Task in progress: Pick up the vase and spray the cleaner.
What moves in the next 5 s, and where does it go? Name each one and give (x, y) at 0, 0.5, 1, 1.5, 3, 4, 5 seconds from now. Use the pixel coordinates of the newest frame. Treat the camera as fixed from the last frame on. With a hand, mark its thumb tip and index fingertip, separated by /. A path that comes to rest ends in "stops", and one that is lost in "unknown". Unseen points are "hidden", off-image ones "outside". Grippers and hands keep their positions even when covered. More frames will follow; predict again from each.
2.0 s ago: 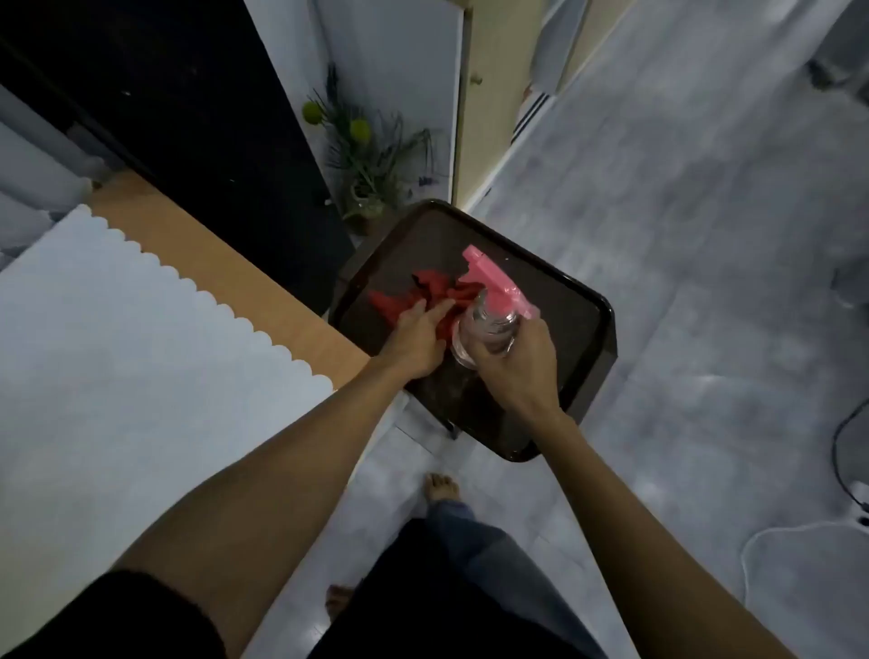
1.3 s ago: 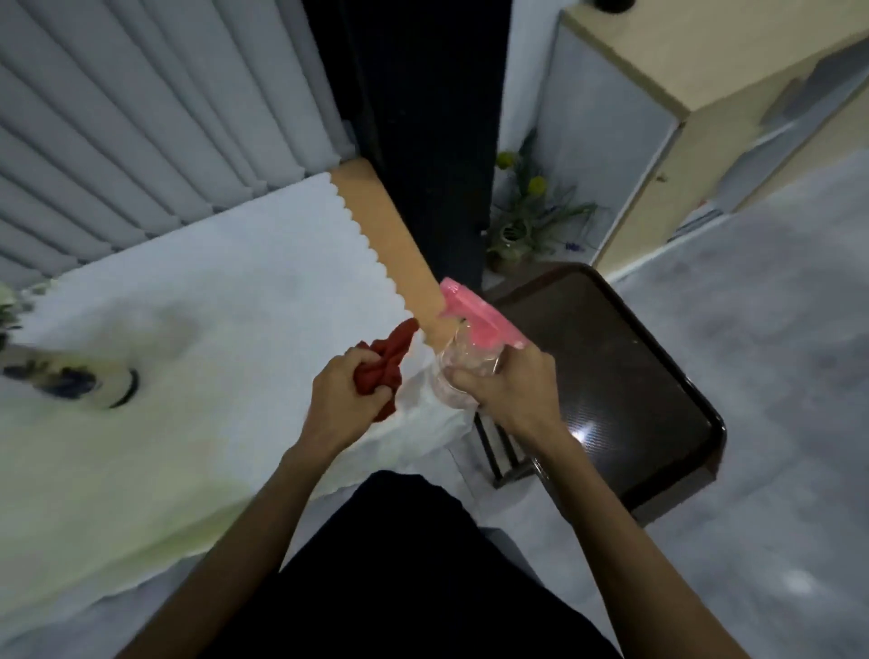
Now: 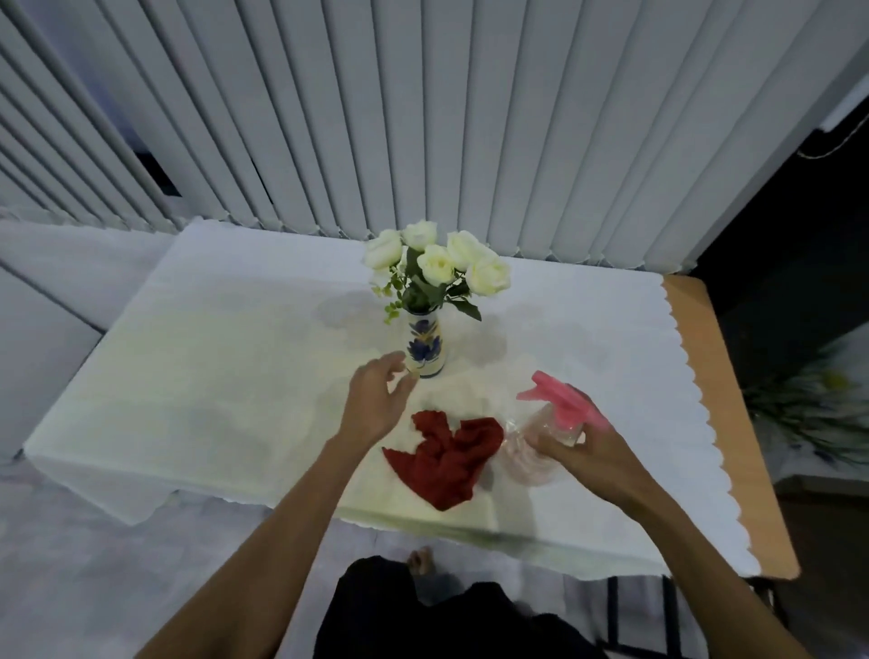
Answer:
clear spray bottle with pink trigger: (543, 435) (523, 428) (559, 448) (609, 419) (596, 368) (600, 415) (563, 359)
blue and white vase with white roses: (425, 330) (424, 333) (435, 306) (432, 254) (397, 236) (367, 201) (413, 282)
left hand: (415, 375)/(403, 358) (433, 316)/(420, 303) (448, 260)/(433, 267) (456, 188)/(424, 197) (396, 163)/(397, 171) (343, 93)/(385, 107) (428, 232)/(408, 226)
right hand: (530, 438)/(529, 381) (510, 386)/(505, 356) (514, 344)/(506, 316) (528, 283)/(504, 264) (504, 251)/(489, 234) (493, 310)/(473, 295) (539, 295)/(535, 287)

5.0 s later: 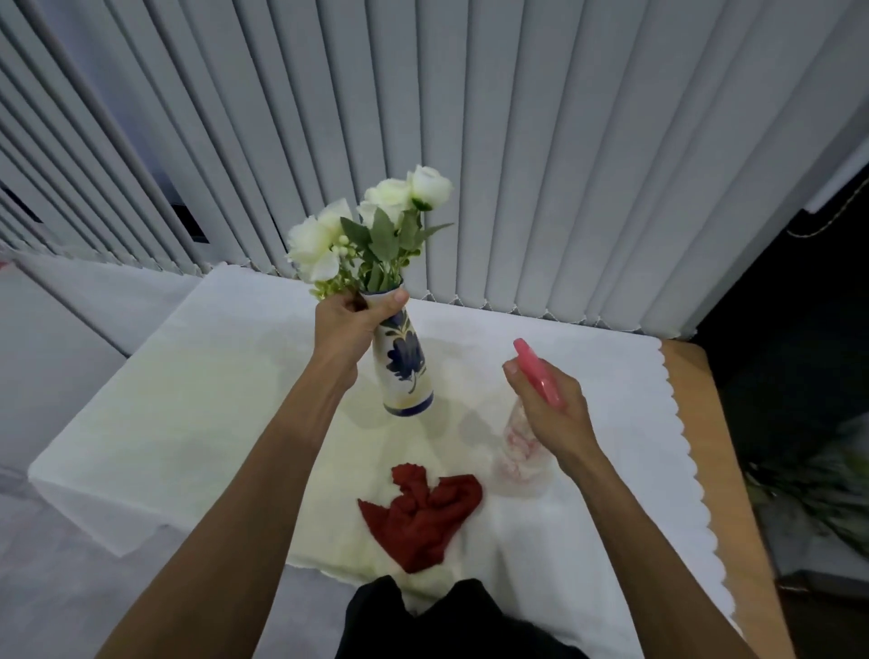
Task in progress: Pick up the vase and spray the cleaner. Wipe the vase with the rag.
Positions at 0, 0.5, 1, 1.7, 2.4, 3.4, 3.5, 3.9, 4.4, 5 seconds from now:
red rag: (420, 518) (420, 518) (412, 522) (355, 411) (376, 420) (402, 416) (388, 449) (384, 422) (386, 422) (353, 388)
clear spray bottle with pink trigger: (527, 428) (551, 432) (543, 437) stops
blue and white vase with white roses: (396, 340) (404, 361) (392, 399) (337, 359) (346, 337) (349, 346) (347, 350) (336, 345) (339, 342) (346, 336)
left hand: (405, 298)/(389, 290) (414, 336)/(398, 317) (400, 374)/(387, 357) (359, 345)/(349, 347) (352, 298)/(342, 294) (348, 313)/(343, 284) (335, 307)/(337, 280) (341, 302)/(335, 292) (330, 305)/(333, 286) (358, 324)/(362, 303)
right hand: (509, 362)/(506, 354) (540, 398)/(547, 393) (440, 513)/(448, 495) (360, 404)/(372, 374) (409, 354)/(384, 359) (408, 352)/(385, 368) (409, 370)/(383, 380) (421, 366)/(392, 378) (398, 346)/(377, 371) (397, 294)/(369, 306)

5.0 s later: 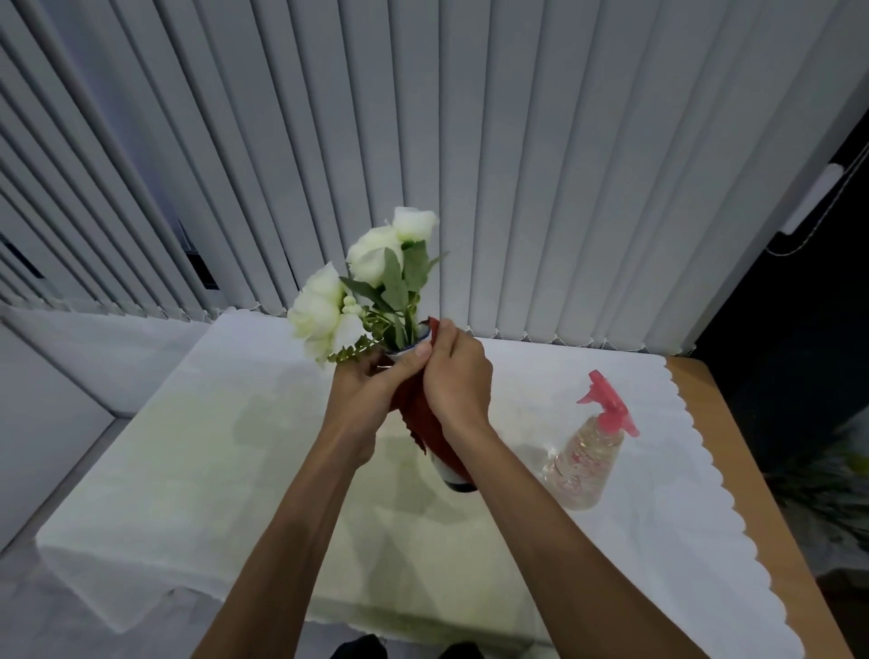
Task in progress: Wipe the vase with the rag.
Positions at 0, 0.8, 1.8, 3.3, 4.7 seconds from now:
red rag: (418, 410) (472, 455) (433, 495) (476, 483) (453, 488)
blue and white vase with white roses: (411, 360) (424, 396) (444, 390) (455, 378) (445, 376)
left hand: (425, 348)/(422, 328) (418, 351)/(417, 340) (448, 337)/(424, 331) (434, 331)/(433, 310) (467, 315)/(450, 302)
right hand: (453, 318)/(421, 333) (453, 352)/(430, 388) (462, 407)/(448, 423) (474, 377)/(449, 403) (465, 377)/(434, 399)

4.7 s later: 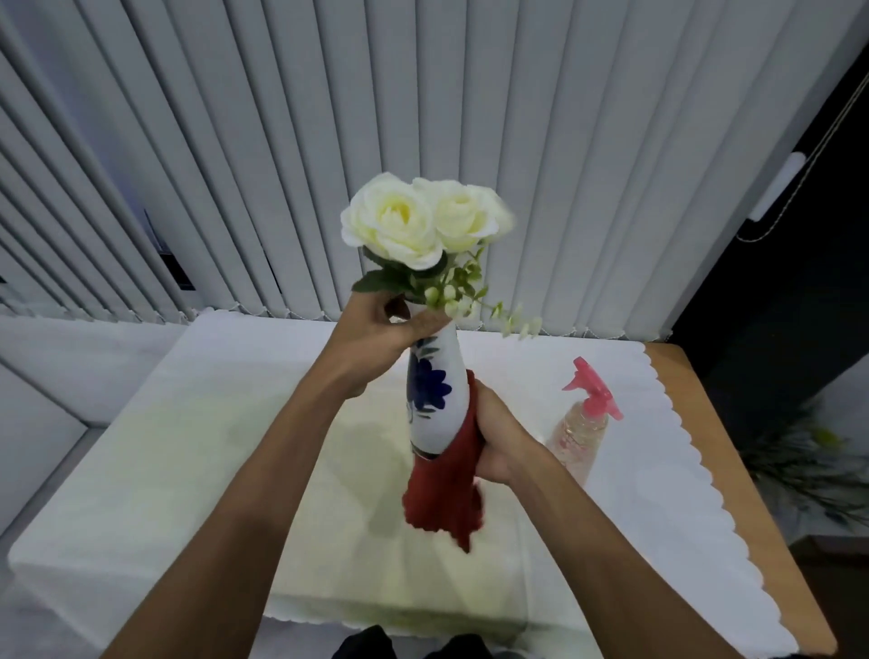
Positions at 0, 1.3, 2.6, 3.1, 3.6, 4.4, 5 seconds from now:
red rag: (445, 478) (468, 420) (486, 424) (507, 444) (448, 486) (480, 385) (433, 463)
blue and white vase with white roses: (436, 367) (435, 391) (452, 378) (467, 375) (465, 368) (444, 348) (451, 361)
left hand: (455, 305)/(438, 294) (452, 346)/(435, 340) (462, 335)/(454, 326) (484, 335)/(482, 319) (474, 320)/(475, 307) (469, 298)/(450, 280) (467, 319)/(441, 302)
right hand: (454, 369)/(424, 392) (439, 347)/(422, 352) (470, 325)/(443, 342) (466, 329)/(445, 354) (473, 360)/(446, 388) (489, 331)/(467, 357) (464, 388)/(436, 402)

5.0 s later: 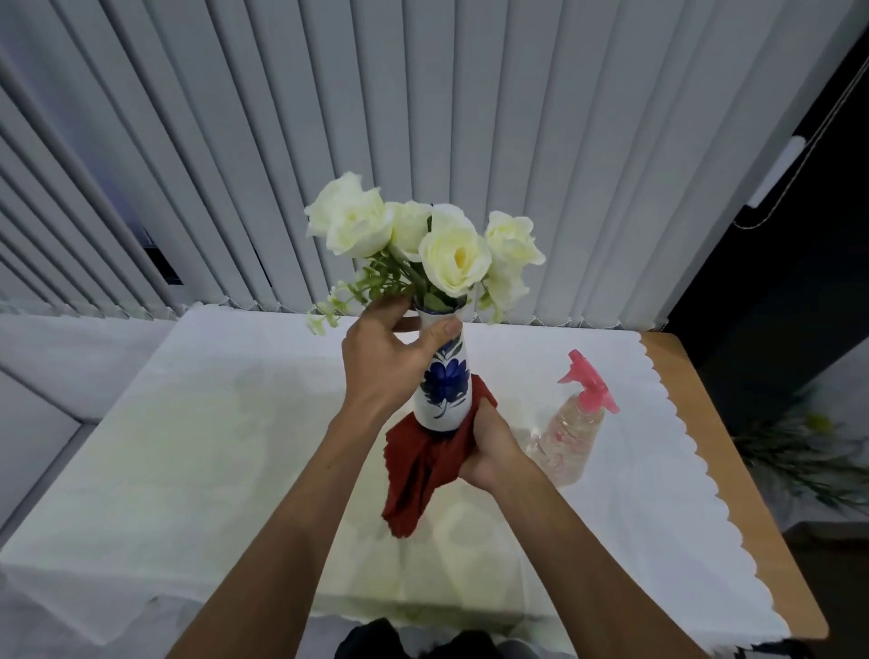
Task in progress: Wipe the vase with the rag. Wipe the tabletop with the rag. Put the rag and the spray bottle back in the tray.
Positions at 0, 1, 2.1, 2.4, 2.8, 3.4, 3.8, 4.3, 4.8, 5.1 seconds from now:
red rag: (426, 459) (475, 439) (406, 436) (401, 469) (392, 477) (416, 491) (414, 532) (472, 520) (486, 502) (541, 492)
clear spray bottle with pink trigger: (573, 429) (573, 429) (573, 429) (573, 429) (573, 429) (573, 429) (573, 429) (573, 429) (573, 422) (638, 474)
blue and white vase with white roses: (443, 357) (443, 337) stops
left hand: (458, 315)/(432, 296) (450, 319)/(435, 314) (363, 471)/(349, 449) (339, 487)/(327, 459) (336, 489)/(326, 459) (337, 488)/(326, 463) (350, 500)/(337, 483) (463, 534)/(476, 480) (465, 509)/(466, 503) (531, 483)/(515, 494)
right hand: (457, 383)/(429, 397) (482, 408)/(470, 417) (372, 447)/(382, 419) (404, 468)/(387, 452) (382, 497)/(370, 480) (412, 517)/(400, 492) (404, 569)/(392, 546) (512, 521)/(516, 494) (547, 431)/(585, 410) (612, 481)/(651, 460)

